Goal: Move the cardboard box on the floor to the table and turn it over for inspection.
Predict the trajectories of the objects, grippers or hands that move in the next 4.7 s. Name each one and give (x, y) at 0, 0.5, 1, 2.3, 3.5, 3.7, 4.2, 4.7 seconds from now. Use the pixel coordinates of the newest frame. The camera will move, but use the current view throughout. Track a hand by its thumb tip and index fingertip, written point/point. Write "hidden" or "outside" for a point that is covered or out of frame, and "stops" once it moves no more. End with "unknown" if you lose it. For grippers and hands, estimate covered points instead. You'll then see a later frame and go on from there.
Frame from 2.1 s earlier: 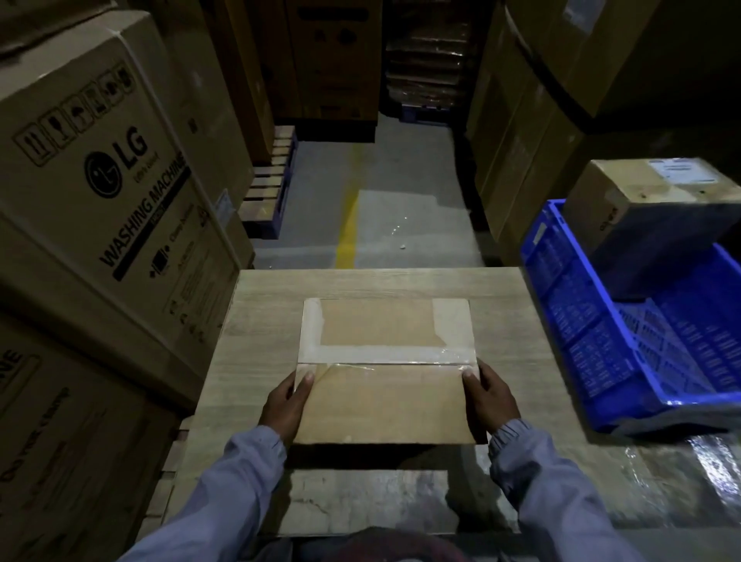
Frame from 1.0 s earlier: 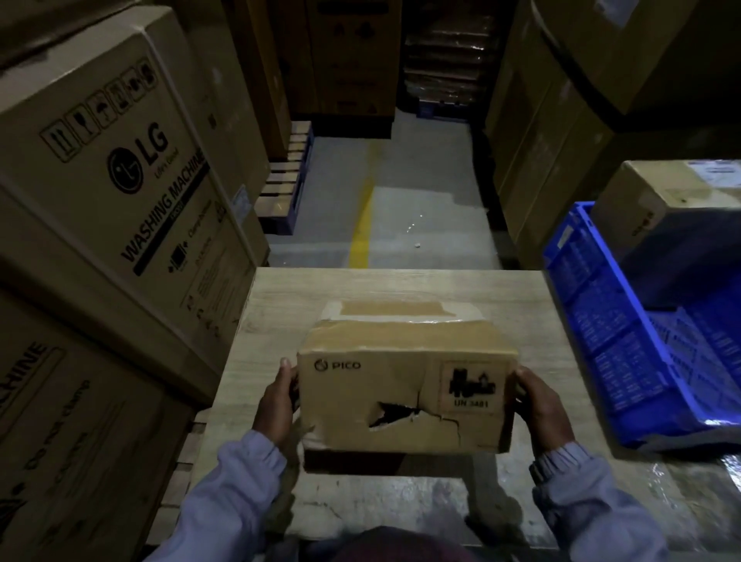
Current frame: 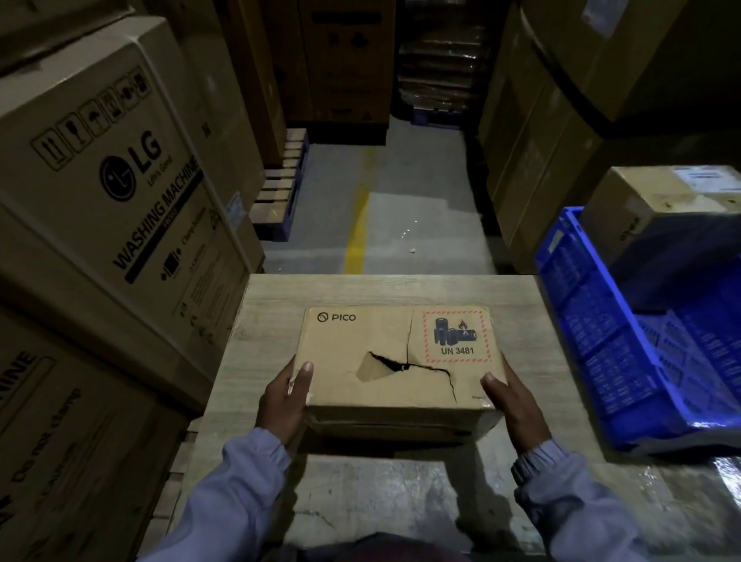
PICO cardboard box with torn side: (398, 371) (416, 343) (372, 353) (376, 344) (429, 337) (427, 339) (418, 330) (388, 338)
left hand: (308, 364)/(312, 357) (318, 374)/(311, 357) (303, 329)/(317, 329) (307, 330)/(296, 305) (350, 353)/(373, 370) (355, 332)/(362, 330) (364, 330)/(357, 308) (338, 374)/(326, 345)
right hand: (486, 375)/(481, 347) (437, 351)/(465, 289) (411, 385)/(460, 323) (416, 384)/(452, 347) (384, 402)/(380, 367) (395, 380)/(397, 352) (486, 282)/(483, 281) (464, 341)/(453, 358)

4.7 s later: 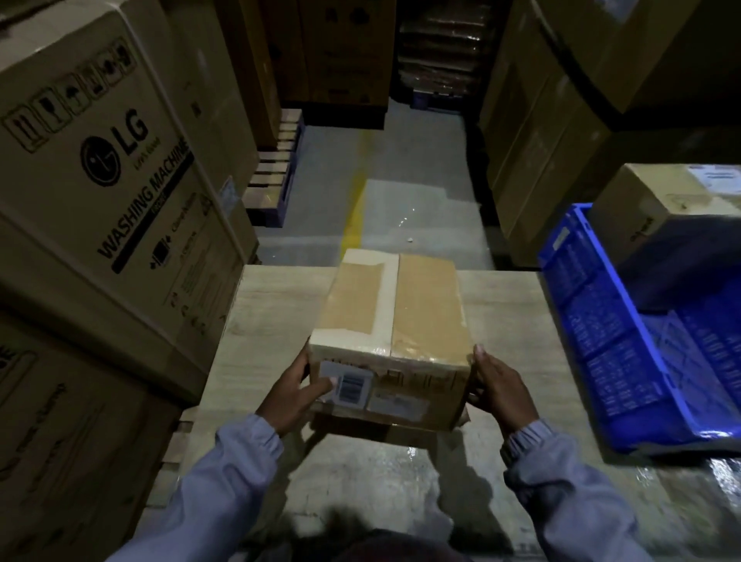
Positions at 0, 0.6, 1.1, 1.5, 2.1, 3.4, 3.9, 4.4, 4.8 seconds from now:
PICO cardboard box with torn side: (391, 342) (366, 365) (358, 366) (361, 368) (411, 382) (410, 381) (412, 379) (413, 378) (410, 386)
left hand: (339, 380)/(325, 347) (295, 396)/(289, 390) (309, 392)/(293, 387) (328, 417)/(313, 408) (324, 378)/(332, 362) (384, 400)/(366, 364) (385, 367)/(370, 328) (373, 349)/(357, 314) (338, 341)/(330, 362)
right hand: (471, 347)/(459, 365) (405, 442)/(413, 439) (420, 356)/(441, 329) (424, 340)/(444, 322) (463, 422)/(499, 420) (431, 396)/(448, 371) (446, 355)/(453, 331) (466, 339)/(488, 313) (485, 339)/(481, 361)

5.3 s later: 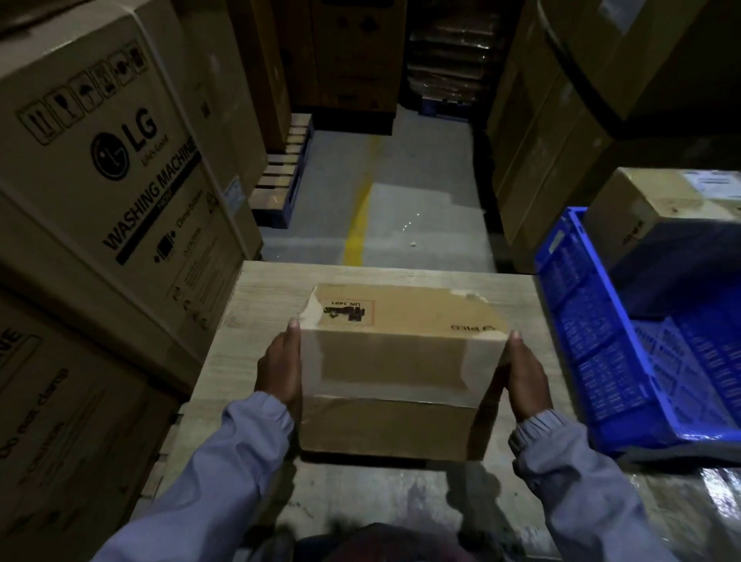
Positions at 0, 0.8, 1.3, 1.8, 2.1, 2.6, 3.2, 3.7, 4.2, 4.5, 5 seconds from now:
left hand: (289, 316)/(304, 331) (321, 377)/(322, 338) (334, 372)/(339, 350) (345, 332)/(336, 297) (343, 329)/(329, 298) (306, 316)/(314, 348) (319, 374)/(299, 372) (338, 406)/(333, 372) (345, 405)/(337, 380) (352, 389)/(341, 362) (358, 345)/(345, 311)
right hand: (514, 330)/(491, 343) (459, 392)/(493, 350) (420, 390)/(424, 362) (442, 329)/(448, 310) (439, 332)/(453, 305) (479, 316)/(469, 356) (471, 378)/(479, 375) (444, 413)/(457, 377) (428, 412)/(429, 391) (429, 389)/(438, 358) (427, 345)/(439, 316)

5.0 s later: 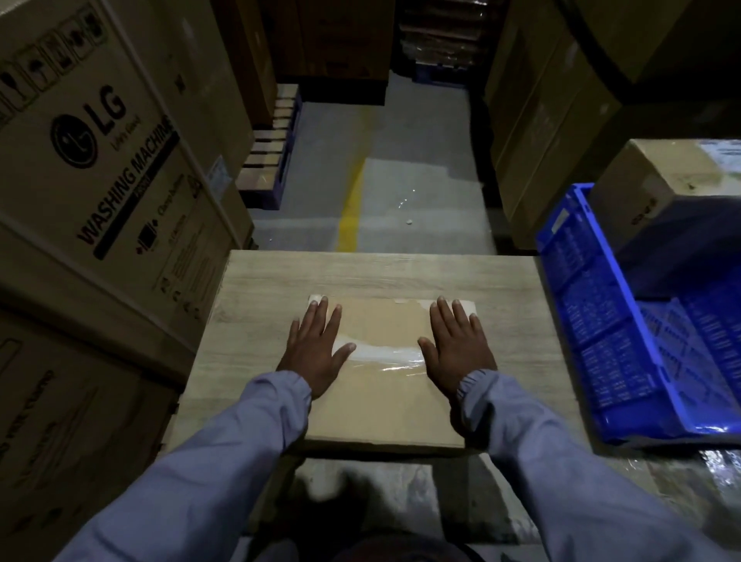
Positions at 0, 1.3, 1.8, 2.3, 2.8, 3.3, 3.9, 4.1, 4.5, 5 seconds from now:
PICO cardboard box with torn side: (389, 373) (399, 348) (392, 365) (394, 371) (396, 368) (405, 368) (401, 357) (391, 353) (381, 357) (356, 376)
left hand: (352, 342)/(337, 305) (350, 397)/(336, 403) (276, 347)/(296, 331) (346, 378)/(339, 322) (356, 361)/(347, 324) (362, 344)/(341, 291) (337, 333)/(332, 329) (332, 336)/(331, 345) (277, 331)/(297, 333) (277, 373)/(272, 361)
right hand: (425, 339)/(436, 307) (437, 324)/(440, 267) (410, 375)/(388, 357) (419, 373)/(418, 328) (420, 356)/(425, 307) (460, 324)/(473, 278) (496, 337)/(491, 286) (459, 321)/(460, 267) (413, 365)/(421, 316) (398, 391)/(413, 336)

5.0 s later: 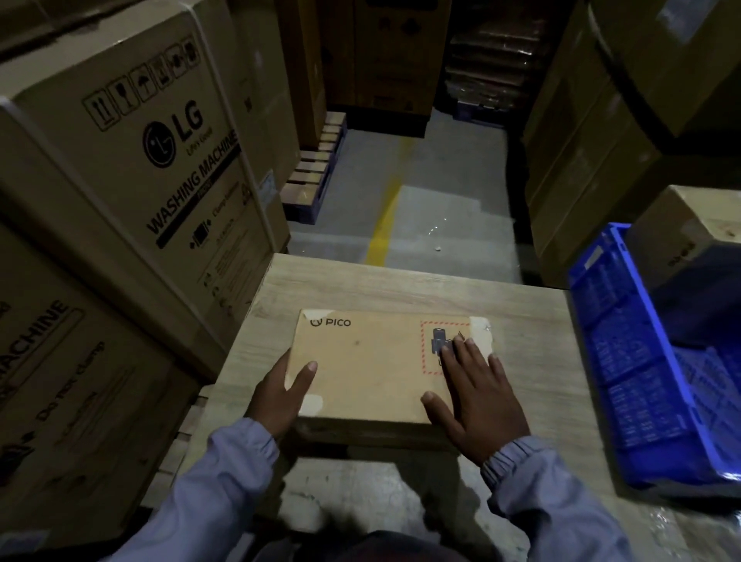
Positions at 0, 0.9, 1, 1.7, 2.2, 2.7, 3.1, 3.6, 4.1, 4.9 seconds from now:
PICO cardboard box with torn side: (389, 374) (392, 374) (391, 374) (396, 378) (412, 361) (428, 357) (390, 360) (393, 364) stops
left hand: (317, 362)/(311, 352) (354, 362)/(344, 328) (353, 362)/(344, 327) (322, 346)/(276, 321) (325, 342)/(316, 346) (322, 324)/(321, 319) (329, 324)/(329, 308) (346, 350)/(328, 297) (353, 356)/(359, 327) (367, 326)/(335, 279)
right hand: (429, 391)/(445, 344) (418, 368)/(439, 326) (420, 368)/(440, 324) (472, 352)/(482, 350) (518, 343)/(508, 313) (440, 360)/(447, 312) (447, 357)/(458, 328) (440, 370)/(457, 333) (417, 372)/(430, 341) (420, 334)/(435, 286)

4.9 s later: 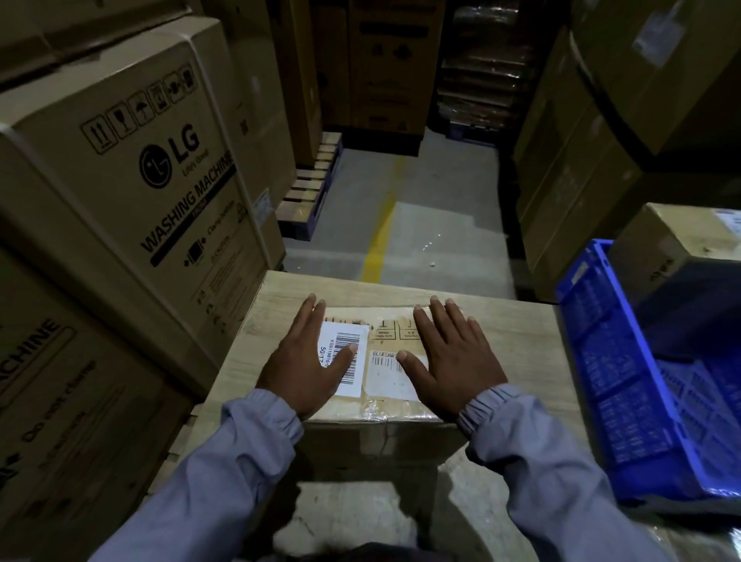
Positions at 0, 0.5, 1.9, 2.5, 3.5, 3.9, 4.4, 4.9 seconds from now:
PICO cardboard box with torn side: (382, 380) (387, 384) (378, 373) (399, 387) (396, 386) (396, 387) (395, 389) (395, 381)
left hand: (352, 343)/(321, 297) (318, 364)/(312, 353) (314, 356)/(306, 316) (355, 389)/(359, 354) (393, 366)/(349, 312) (393, 369)/(350, 316) (369, 383)/(324, 318) (331, 363)/(317, 349)
right hand: (403, 350)/(419, 303) (460, 384)/(448, 373) (393, 441)/(417, 367) (415, 456)/(412, 397) (411, 380)/(429, 332) (404, 389)/(426, 337) (450, 383)/(498, 363) (459, 390)/(477, 369)

